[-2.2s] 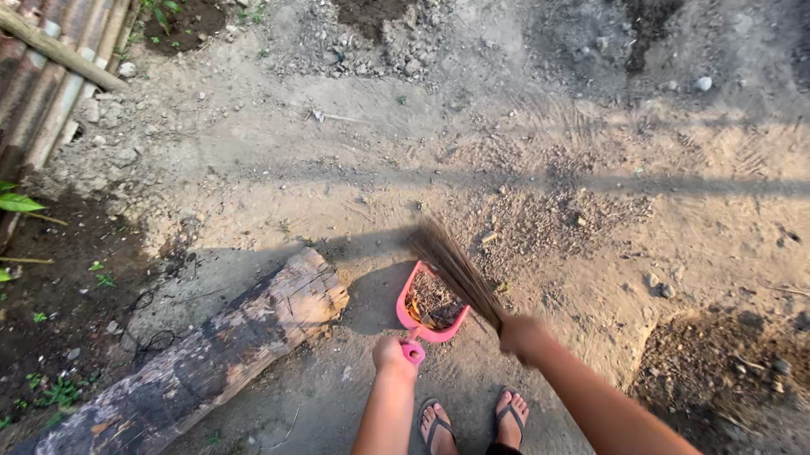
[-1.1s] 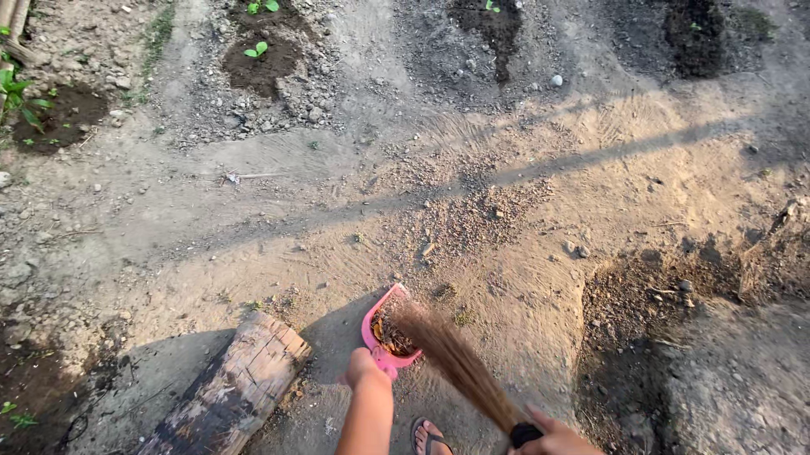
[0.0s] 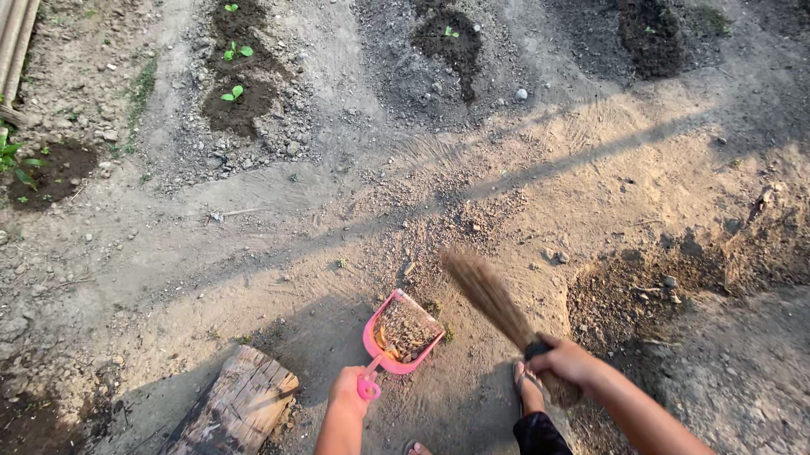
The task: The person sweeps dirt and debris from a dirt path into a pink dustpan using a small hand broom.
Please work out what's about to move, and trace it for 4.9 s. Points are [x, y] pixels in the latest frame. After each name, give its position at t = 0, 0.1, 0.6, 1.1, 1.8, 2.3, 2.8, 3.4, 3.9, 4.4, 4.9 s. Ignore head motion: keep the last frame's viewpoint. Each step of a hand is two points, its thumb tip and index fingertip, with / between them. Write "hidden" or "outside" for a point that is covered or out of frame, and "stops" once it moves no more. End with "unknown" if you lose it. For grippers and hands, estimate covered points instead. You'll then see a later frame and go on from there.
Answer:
pink long-handled dustpan: [400, 337] [414, 322] [485, 262] [490, 256] [490, 255] [482, 262] [480, 271] [475, 279] [471, 287] [470, 290] [453, 315]
brown stick hand broom: [506, 316] [523, 287] [571, 204] [555, 214] [527, 212] [558, 206] [570, 230] [561, 218] [516, 238] [547, 235] [543, 321]
left hand: [366, 361]/[368, 365] [379, 349]/[378, 351] [470, 298]/[471, 296] [478, 294]/[480, 295] [490, 299]/[490, 298] [482, 305]/[486, 304] [484, 310]/[484, 310] [477, 315]/[475, 316] [472, 320]/[471, 320] [471, 329]/[469, 330] [456, 328]/[457, 326]
right hand: [530, 367]/[538, 338] [542, 329]/[550, 306] [582, 235]/[582, 228] [568, 246]/[568, 246] [562, 247]/[547, 220] [609, 240]/[582, 211] [632, 256]/[596, 225] [624, 237]/[586, 214] [562, 271]/[539, 247] [585, 278]/[573, 245] [600, 358]/[587, 332]

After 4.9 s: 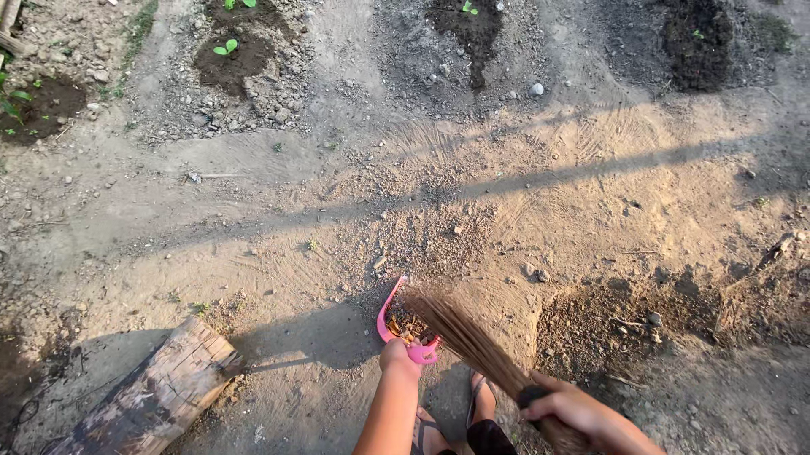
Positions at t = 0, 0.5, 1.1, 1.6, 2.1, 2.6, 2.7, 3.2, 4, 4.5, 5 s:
pink long-handled dustpan: [402, 324] [397, 327] [405, 333] [393, 338] [377, 307] [251, 338] [210, 372] outside outside outside hidden
brown stick hand broom: [483, 355] [449, 344] [507, 322] [464, 384] [462, 306] [320, 320] [288, 339] outside outside outside hidden
left hand: [402, 338]/[404, 336] [400, 348]/[398, 345] [389, 360]/[389, 360] [384, 373]/[387, 372] [348, 387]/[354, 385] [270, 448]/[279, 440] outside outside outside outside outside
right hand: [529, 411]/[528, 375] [472, 417]/[477, 368] [499, 371]/[508, 356] [503, 454]/[497, 418] [492, 367]/[507, 322] [394, 371]/[384, 308] [368, 378]/[353, 314] outside outside outside outside

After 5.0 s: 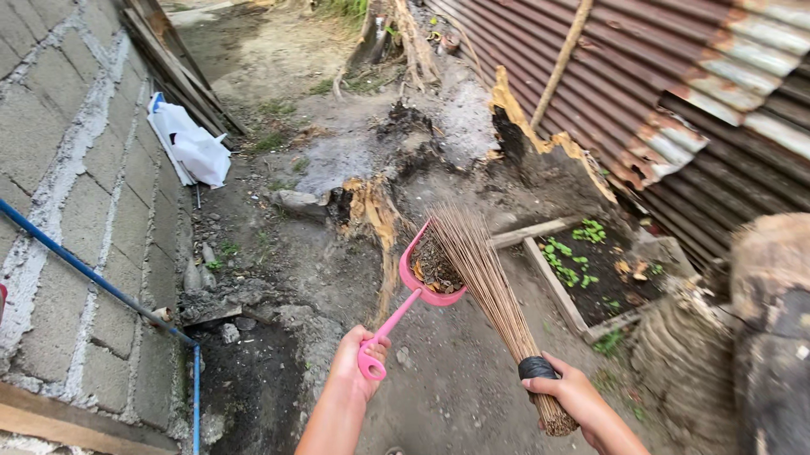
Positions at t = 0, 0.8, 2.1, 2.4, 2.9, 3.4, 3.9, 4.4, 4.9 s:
pink long-handled dustpan: [432, 272] [361, 148] [297, 57] [305, 51] [325, 35] [350, 20] [367, 6] [371, 2] [386, 15]
brown stick hand broom: [500, 308] [408, 169] [327, 79] [327, 67] [337, 46] [355, 31] [371, 35] [371, 35] [389, 44]
left hand: [371, 332]/[379, 338] [323, 185]/[329, 189] [271, 76]/[275, 80] [281, 64]/[284, 66] [306, 42]/[307, 44] [339, 30]/[341, 32] [350, 30]/[352, 31] [350, 31]/[352, 26] [365, 31]/[366, 35]
right hand: [524, 379]/[538, 353] [421, 200]/[426, 198] [326, 97]/[331, 103] [323, 82]/[331, 87] [331, 58]/[335, 65] [348, 38]/[352, 46] [358, 44]/[365, 50] [357, 43]/[364, 50] [378, 50]/[380, 57]

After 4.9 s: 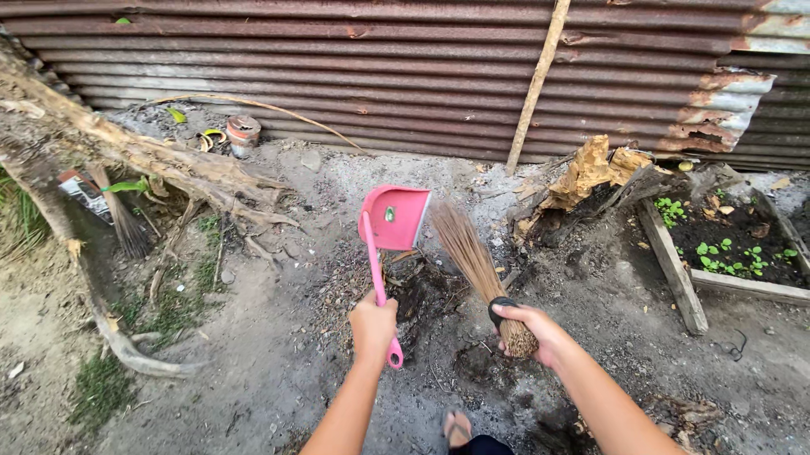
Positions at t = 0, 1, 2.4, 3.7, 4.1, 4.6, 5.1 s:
pink long-handled dustpan: [391, 224] [424, 176] [405, 166] [387, 159] [373, 156] [371, 150] [359, 154]
brown stick hand broom: [481, 273] [503, 235] [490, 217] [450, 204] [472, 182] [442, 196] [461, 166]
left hand: [390, 300]/[388, 304] [423, 210]/[419, 218] [397, 209]/[388, 211] [385, 207]/[373, 208] [371, 204]/[360, 206] [366, 198]/[357, 200] [358, 205]/[348, 206]
right hand: [498, 309]/[497, 315] [496, 252]/[499, 259] [486, 227]/[487, 234] [448, 220]/[454, 228] [483, 194]/[488, 199] [454, 203]/[457, 210] [457, 179]/[462, 184]

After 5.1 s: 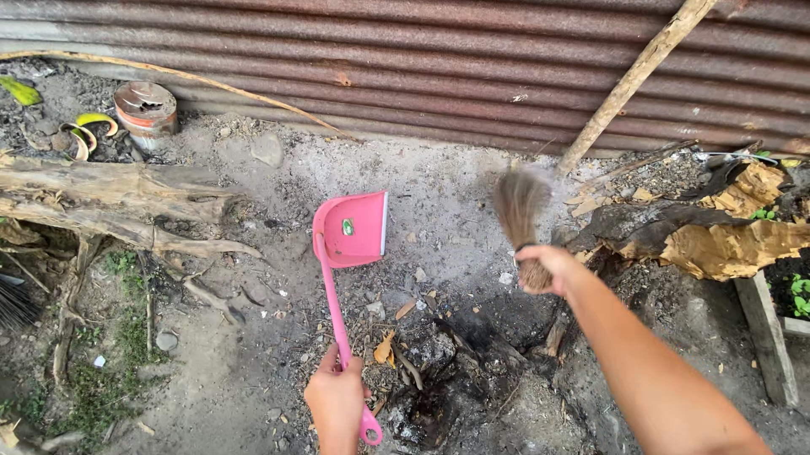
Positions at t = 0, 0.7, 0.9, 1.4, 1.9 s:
pink long-handled dustpan: [349, 236] [312, 236] [298, 246] [285, 241] [284, 260]
brown stick hand broom: [523, 230] [453, 253] [426, 337] [423, 296] [490, 329]
left hand: [358, 361]/[336, 345] [325, 366]/[308, 351] [307, 371]/[291, 358] [293, 365]/[279, 350] [287, 367]/[281, 353]
right hand: [517, 260]/[521, 258] [450, 299]/[459, 290] [454, 394]/[449, 371] [435, 338]/[446, 325] [527, 371]/[533, 341]

